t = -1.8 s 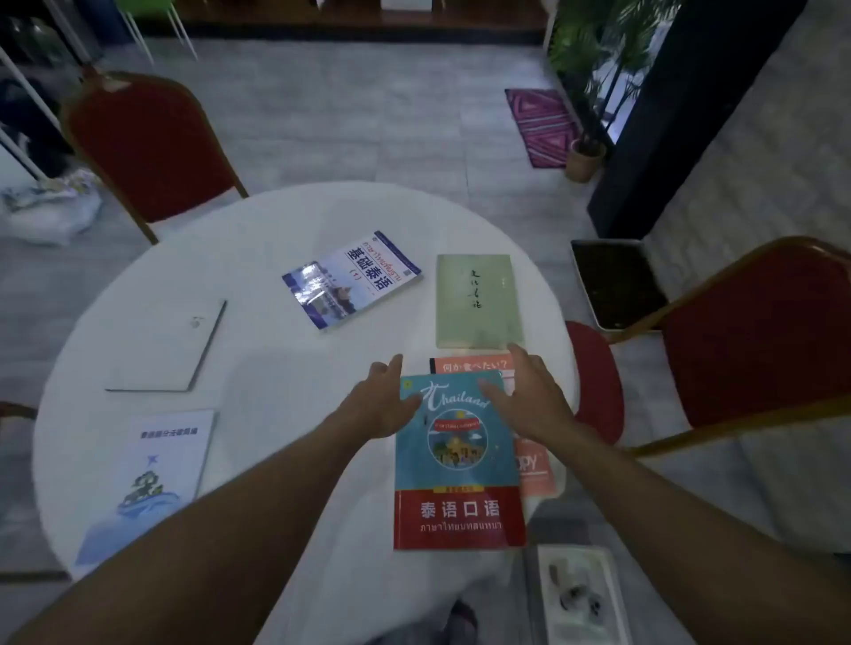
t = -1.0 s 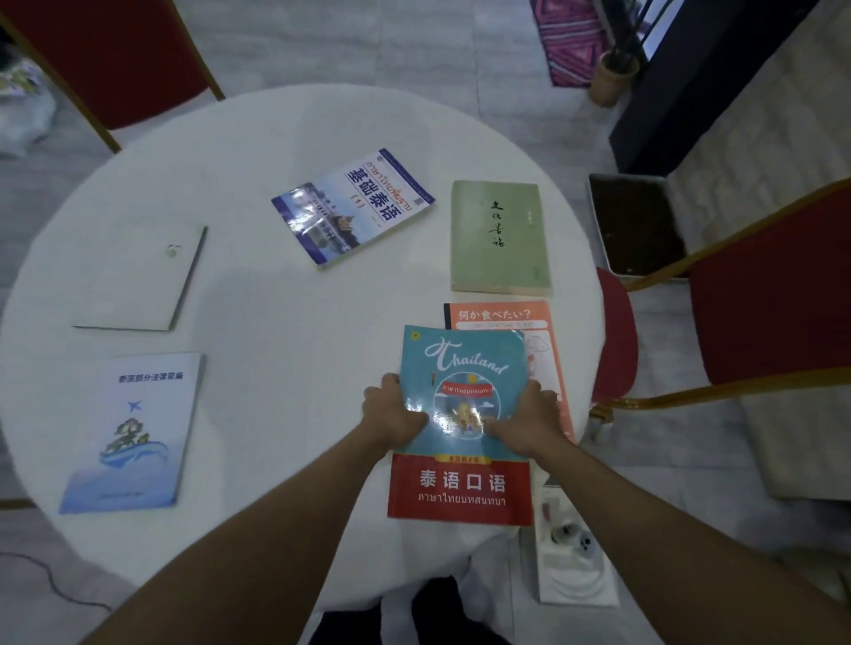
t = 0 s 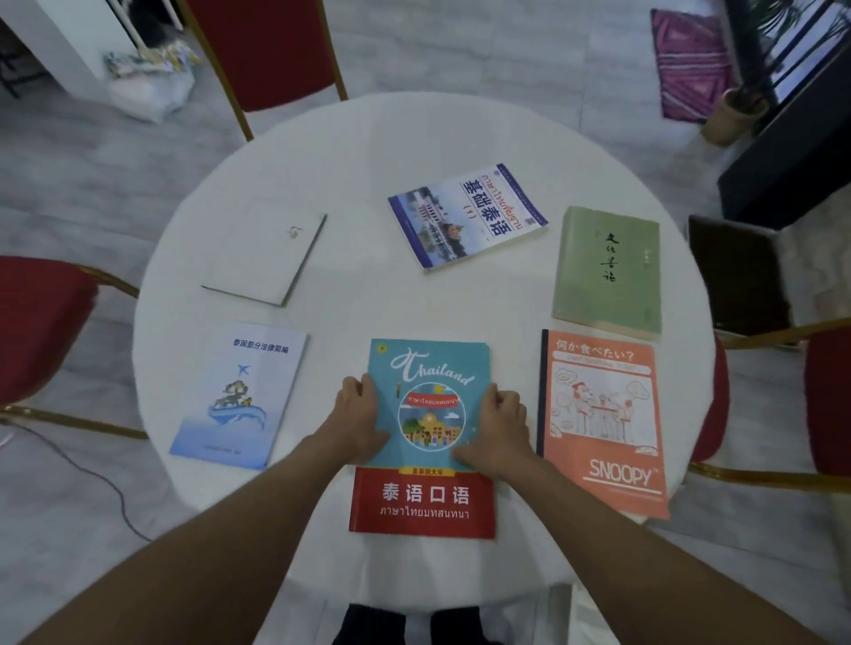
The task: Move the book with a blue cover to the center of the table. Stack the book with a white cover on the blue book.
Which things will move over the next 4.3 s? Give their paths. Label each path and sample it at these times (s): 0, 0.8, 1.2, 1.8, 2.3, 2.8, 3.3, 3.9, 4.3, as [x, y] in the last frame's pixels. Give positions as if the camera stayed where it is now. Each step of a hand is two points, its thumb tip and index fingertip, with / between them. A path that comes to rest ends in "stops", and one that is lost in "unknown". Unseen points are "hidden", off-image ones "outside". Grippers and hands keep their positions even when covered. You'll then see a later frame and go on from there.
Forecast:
white and navy Thai textbook: [467, 215] [467, 215] [462, 214] [469, 238] [460, 228] [438, 295] [434, 419] [425, 432] [426, 433]
left hand: [391, 428]/[370, 376] [408, 275]/[398, 244] [415, 225]/[411, 204] [421, 235]/[412, 221] [423, 234]/[422, 217] [395, 310]/[389, 279] [394, 444]/[377, 412] [372, 448]/[365, 422] [378, 450]/[367, 412]
right hand: [446, 449]/[491, 380] [453, 297]/[489, 279] [425, 261]/[459, 237] [455, 267]/[480, 258] [473, 252]/[485, 279] [456, 323]/[467, 321] [463, 451]/[487, 406] [449, 451]/[481, 419] [448, 453]/[480, 419]

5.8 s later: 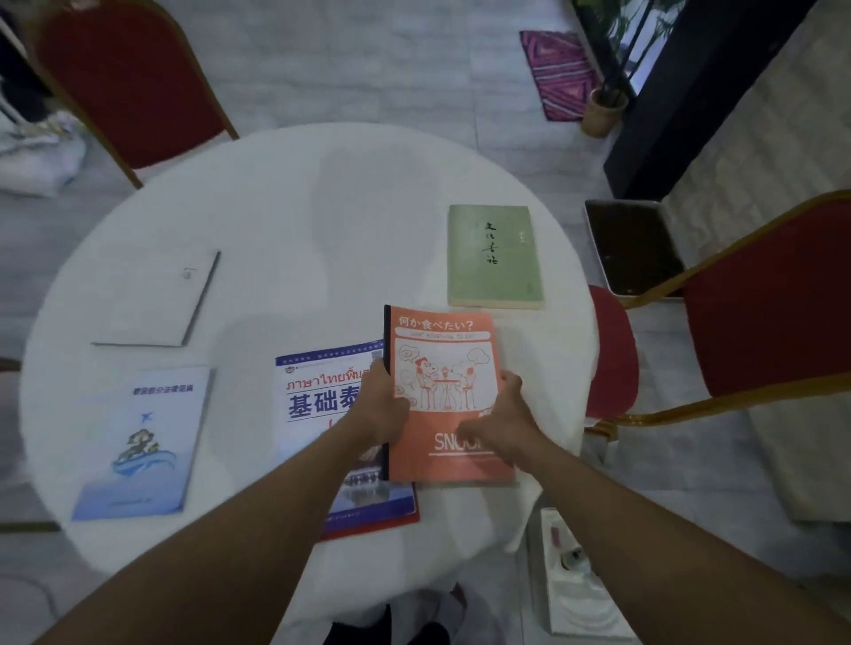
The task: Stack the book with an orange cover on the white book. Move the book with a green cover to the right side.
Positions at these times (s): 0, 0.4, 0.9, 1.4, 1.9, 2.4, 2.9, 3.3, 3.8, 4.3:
orange Snoopy notebook: [447, 392] [357, 431] [348, 438] [347, 438] [347, 437] [319, 437] stops
thick green book: [493, 254] [493, 254] [493, 254] [493, 254] [493, 254] [493, 254] [493, 254] [493, 254] [491, 264] [467, 321]
left hand: [399, 402]/[404, 371] [312, 438]/[294, 418] [307, 447]/[281, 422] [310, 449]/[281, 419] [310, 450]/[284, 420] [280, 446]/[254, 414] [309, 384]/[289, 353] [420, 303]/[403, 286] [452, 286]/[444, 283] [428, 357]/[416, 335]
right hand: [457, 435]/[491, 378] [368, 461]/[404, 404] [363, 464]/[390, 416] [363, 462]/[395, 416] [364, 450]/[398, 411] [337, 452]/[368, 415] [365, 383]/[403, 361] [472, 295]/[505, 287] [507, 300]/[525, 305] [486, 369]/[506, 351]

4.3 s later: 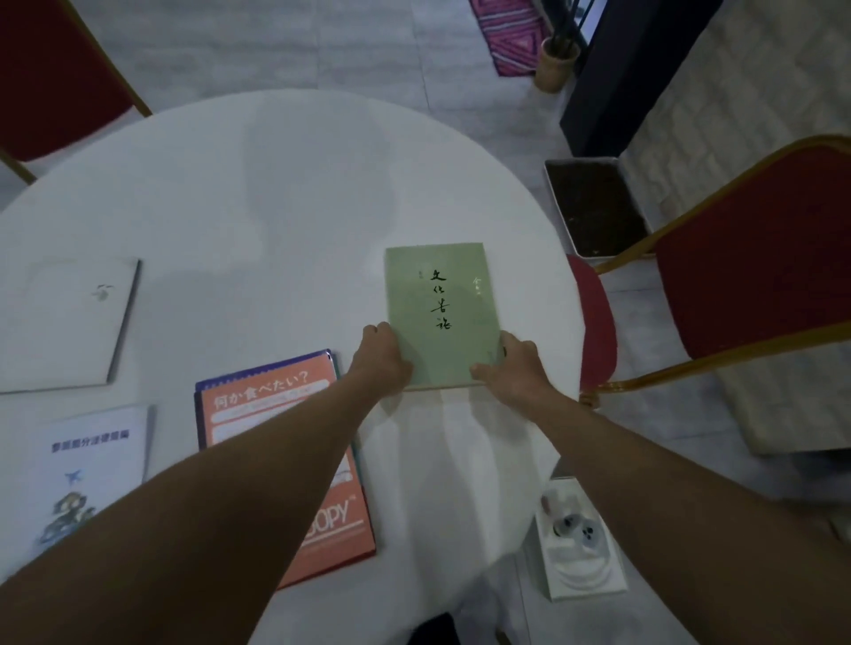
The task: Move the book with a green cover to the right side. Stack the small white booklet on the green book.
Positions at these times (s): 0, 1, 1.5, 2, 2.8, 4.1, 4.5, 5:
thick green book: [443, 314] [455, 400] [469, 373] stops
small white booklet: [64, 323] [64, 323] [64, 323] [64, 323] [79, 333] [394, 351] [462, 400] [460, 401]
left hand: [406, 362]/[389, 338] [392, 430]/[369, 382] [218, 384]/[193, 348] [90, 350]/[76, 327] [47, 367]/[4, 352] [352, 374]/[337, 340] [430, 421]/[399, 383] [428, 422]/[397, 385]
right hand: [471, 368]/[490, 344] [453, 415]/[484, 372] [301, 365]/[346, 319] [169, 342]/[220, 304] [92, 375]/[136, 337] [414, 371]/[435, 326] [478, 408]/[508, 383] [474, 404]/[513, 364]

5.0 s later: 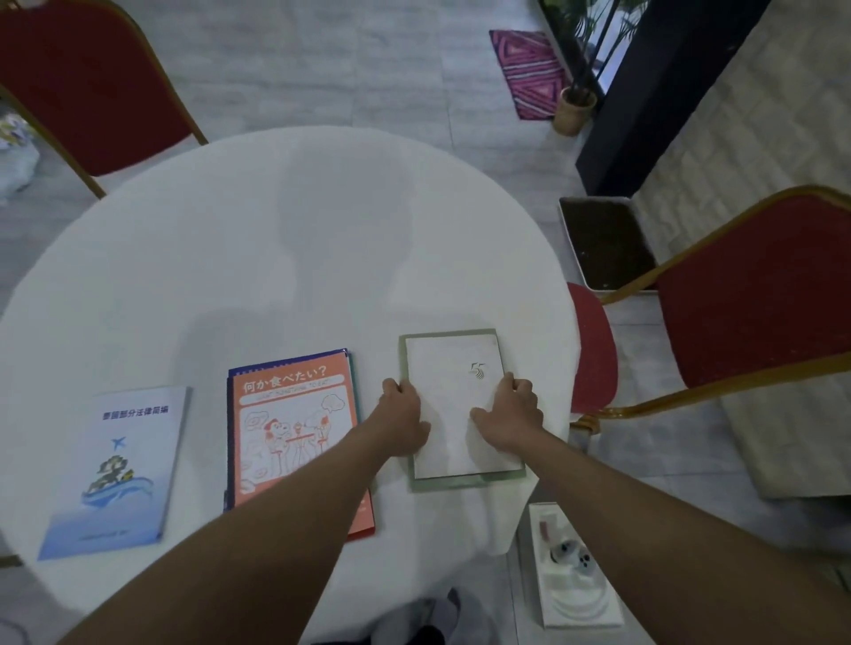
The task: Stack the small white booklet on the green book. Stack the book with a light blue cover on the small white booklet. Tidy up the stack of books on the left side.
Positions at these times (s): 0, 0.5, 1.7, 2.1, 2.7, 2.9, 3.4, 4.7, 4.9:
small white booklet: [460, 404] [469, 386] [469, 386] [469, 386] [469, 386] [469, 386] hidden hidden hidden
light blue airplane-cover book: [117, 471] [117, 471] [124, 475] [116, 434] [317, 397] [396, 402] [461, 411] [458, 402] [458, 402]
left hand: [429, 416]/[404, 383] [312, 385]/[293, 354] [100, 475]/[61, 470] [55, 425]/[63, 407] [275, 402]/[278, 375] [351, 405]/[353, 372] [427, 413]/[406, 384] [262, 441]/[232, 421] [262, 446]/[224, 425]
right hand: [472, 406]/[510, 373] [362, 367]/[396, 328] [160, 461]/[188, 432] [148, 429]/[185, 416] [356, 392]/[360, 362] [428, 395]/[432, 364] [482, 401]/[496, 379] [326, 437]/[347, 410] [328, 441]/[352, 414]

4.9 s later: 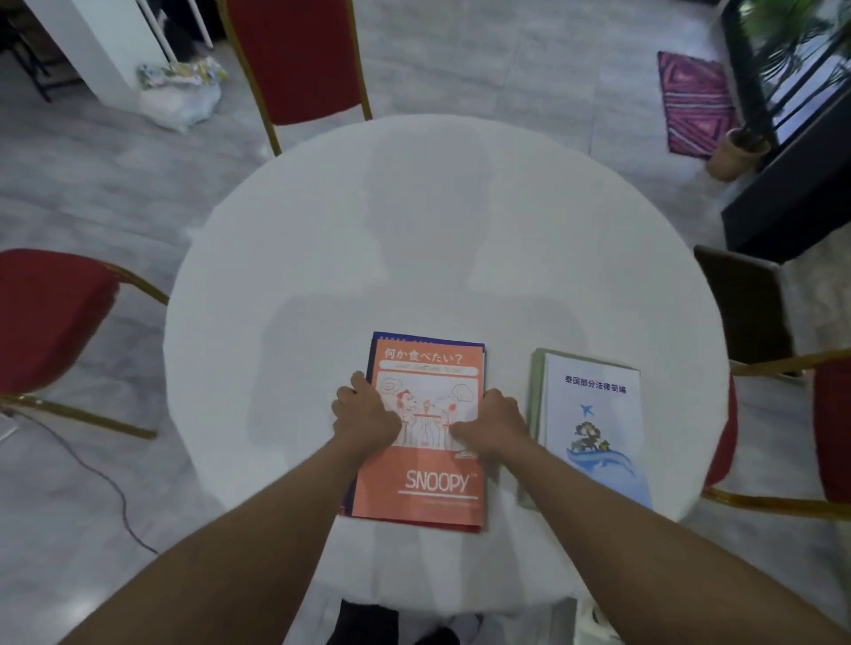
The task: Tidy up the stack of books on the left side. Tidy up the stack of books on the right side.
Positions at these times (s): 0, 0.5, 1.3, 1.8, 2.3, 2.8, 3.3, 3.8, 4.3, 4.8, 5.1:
teal and red Thailand book: hidden hidden [434, 283] [448, 274] [449, 277] [452, 277] [455, 279] hidden hidden hidden hidden
white and navy Thai textbook: hidden hidden [434, 297] [447, 287] [449, 289] [452, 290] [454, 291] hidden hidden hidden hidden
orange Snoopy notebook: [423, 431] [424, 427] [439, 362] [449, 357] [452, 354] [454, 354] [454, 357] [435, 372] [421, 425] stops
left hand: [392, 412]/[362, 381] [389, 391]/[370, 388] [379, 359]/[373, 317] [395, 347]/[391, 307] [399, 344]/[391, 304] [396, 344]/[393, 307] [401, 349]/[392, 317] [384, 358]/[382, 337] [367, 409]/[364, 394] [443, 392]/[434, 354] [537, 410]/[511, 388]
right hand: [453, 428]/[476, 409] [448, 414]/[471, 391] [473, 361]/[490, 329] [481, 368]/[501, 334] [482, 364]/[504, 334] [487, 369]/[504, 337] [488, 372]/[503, 342] [474, 380]/[491, 348] [455, 425]/[473, 408] [500, 391]/[523, 373] [588, 415]/[620, 399]

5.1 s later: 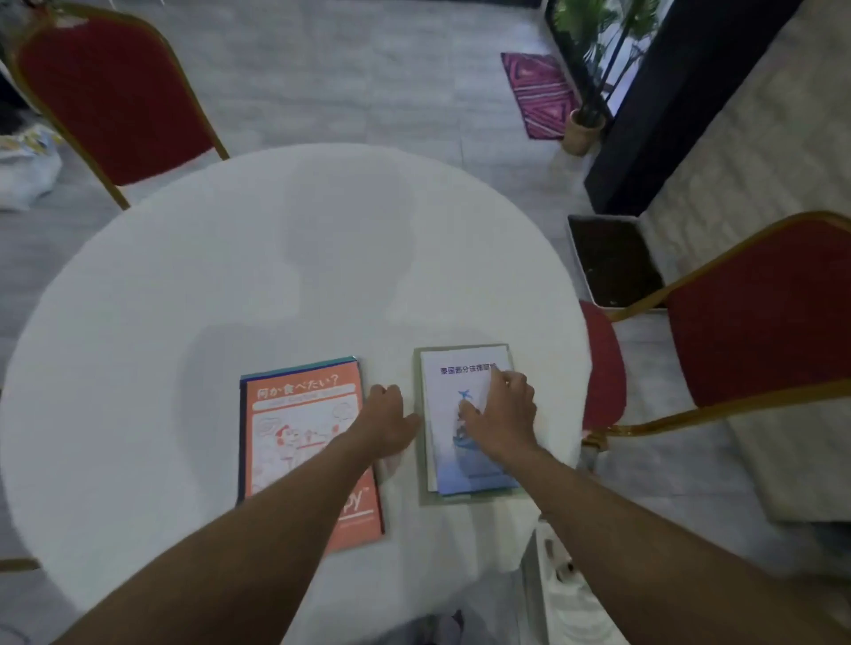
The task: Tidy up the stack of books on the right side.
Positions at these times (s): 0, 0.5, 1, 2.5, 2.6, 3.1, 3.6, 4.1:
thick green book: [420, 446] [471, 423] [483, 303] [477, 350] [478, 347] [477, 338] [473, 356] [466, 376]
light blue airplane-cover book: [472, 420] [478, 422] [476, 381] [468, 408] [470, 405] [469, 403] [472, 439] [474, 454]
left hand: [417, 409]/[394, 394] [449, 427]/[426, 420] [439, 378]/[417, 346] [430, 400]/[426, 347] [430, 400]/[427, 345] [427, 397]/[428, 352] [430, 419]/[422, 415] [430, 434]/[415, 432]
right hand: [463, 400]/[490, 376] [480, 424]/[511, 419] [474, 388]/[517, 356] [486, 412]/[512, 370] [487, 412]/[511, 370] [487, 407]/[513, 365] [489, 430]/[510, 419] [489, 440]/[512, 434]

